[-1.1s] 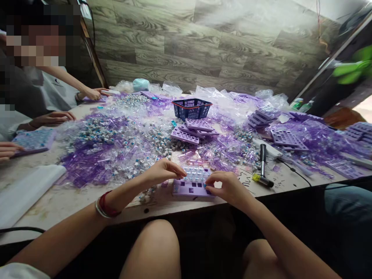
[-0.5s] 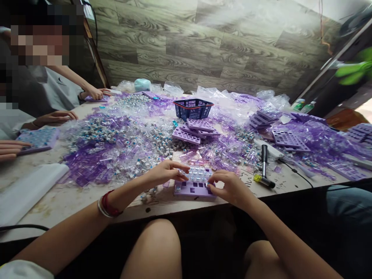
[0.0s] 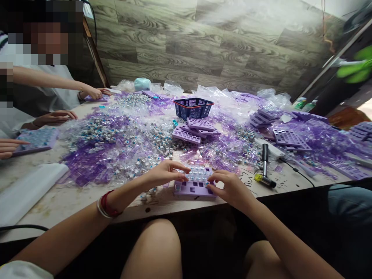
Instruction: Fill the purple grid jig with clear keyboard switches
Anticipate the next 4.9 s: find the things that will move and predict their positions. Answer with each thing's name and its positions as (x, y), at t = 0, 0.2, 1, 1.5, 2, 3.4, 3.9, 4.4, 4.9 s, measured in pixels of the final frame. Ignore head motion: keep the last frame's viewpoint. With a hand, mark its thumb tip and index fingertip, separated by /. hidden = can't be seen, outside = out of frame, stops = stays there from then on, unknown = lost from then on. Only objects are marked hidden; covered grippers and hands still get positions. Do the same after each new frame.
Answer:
clear keyboard switch with blue stem: (182, 172) (182, 173) (208, 182) (208, 181) (210, 182) hidden hidden hidden hidden
left hand: (189, 178)/(192, 172) (189, 178)/(192, 172) (206, 182)/(208, 179) (210, 184)/(210, 181) (213, 184)/(214, 183) (210, 185)/(210, 191) (211, 188)/(209, 193) (186, 147)/(190, 149) (185, 148)/(188, 149)
right hand: (209, 184)/(208, 185) (209, 184)/(207, 186) (211, 185)/(209, 180) (215, 184)/(212, 184) (214, 184)/(211, 185) (213, 183)/(211, 190) (215, 183)/(212, 189) (235, 178)/(229, 172) (257, 168)/(255, 163)

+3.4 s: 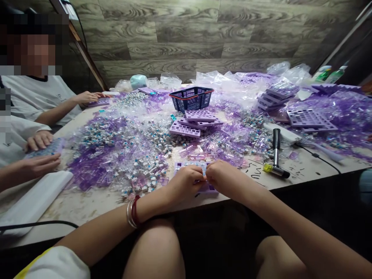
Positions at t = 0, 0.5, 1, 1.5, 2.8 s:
clear keyboard switch with blue stem: hidden hidden hidden (267, 157) (253, 151)
left hand: (209, 183)/(209, 188) (211, 185)/(209, 190) (184, 143)/(188, 144) (184, 143)/(187, 145) (202, 177)/(202, 182)
right hand: (213, 179)/(211, 187) (215, 180)/(212, 185) (238, 172)/(231, 166) (264, 159)/(263, 152) (256, 152)/(249, 147)

